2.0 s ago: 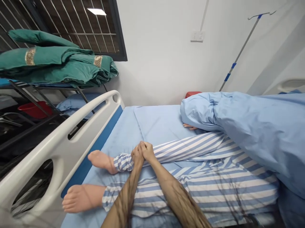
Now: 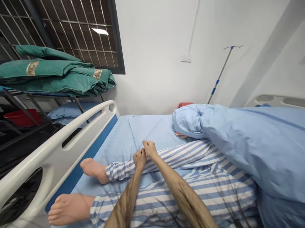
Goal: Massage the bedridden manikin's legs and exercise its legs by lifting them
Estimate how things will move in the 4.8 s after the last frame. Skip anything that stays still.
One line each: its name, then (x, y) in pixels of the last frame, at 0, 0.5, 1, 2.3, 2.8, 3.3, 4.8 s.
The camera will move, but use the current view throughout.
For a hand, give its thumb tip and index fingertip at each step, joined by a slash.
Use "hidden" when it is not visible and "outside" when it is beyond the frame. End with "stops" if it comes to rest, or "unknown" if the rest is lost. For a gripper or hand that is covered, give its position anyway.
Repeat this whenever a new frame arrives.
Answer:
left hand: (142, 150)/(144, 156) (145, 151)/(146, 157) (145, 136)/(145, 141) (149, 145)/(152, 149) (152, 132)/(156, 138) unknown
right hand: (144, 140)/(147, 147) (148, 147)/(149, 154) (150, 145)/(152, 152) (155, 143)/(156, 151) (156, 143)/(156, 150) (156, 143)/(158, 149) (165, 139)/(165, 146)

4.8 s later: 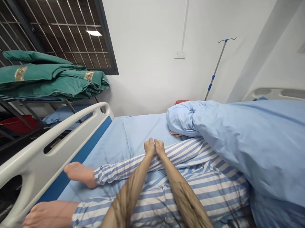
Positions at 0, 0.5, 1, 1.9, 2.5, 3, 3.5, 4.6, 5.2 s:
right hand: (155, 139)/(156, 146) (154, 138)/(154, 144) (157, 142)/(156, 147) (162, 137)/(162, 144) (165, 128)/(168, 136) (166, 137)/(167, 145) (171, 135)/(171, 141) (172, 137)/(173, 144) (174, 134)/(175, 141)

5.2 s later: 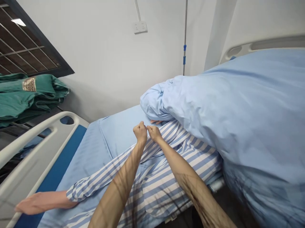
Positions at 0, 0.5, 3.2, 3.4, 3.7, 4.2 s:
left hand: (141, 124)/(146, 131) (147, 130)/(151, 134) (154, 127)/(157, 131) unknown

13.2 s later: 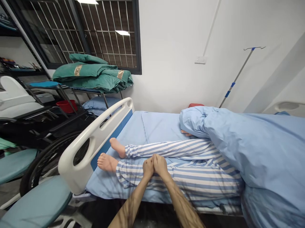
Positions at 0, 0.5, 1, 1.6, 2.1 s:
left hand: (153, 159)/(155, 164) (153, 157)/(153, 164) (161, 147)/(159, 157) (160, 156)/(161, 164) (162, 157)/(161, 166)
right hand: (154, 154)/(152, 161) (156, 158)/(154, 164) (163, 154)/(158, 160) (163, 151)/(162, 160) (164, 159)/(162, 166)

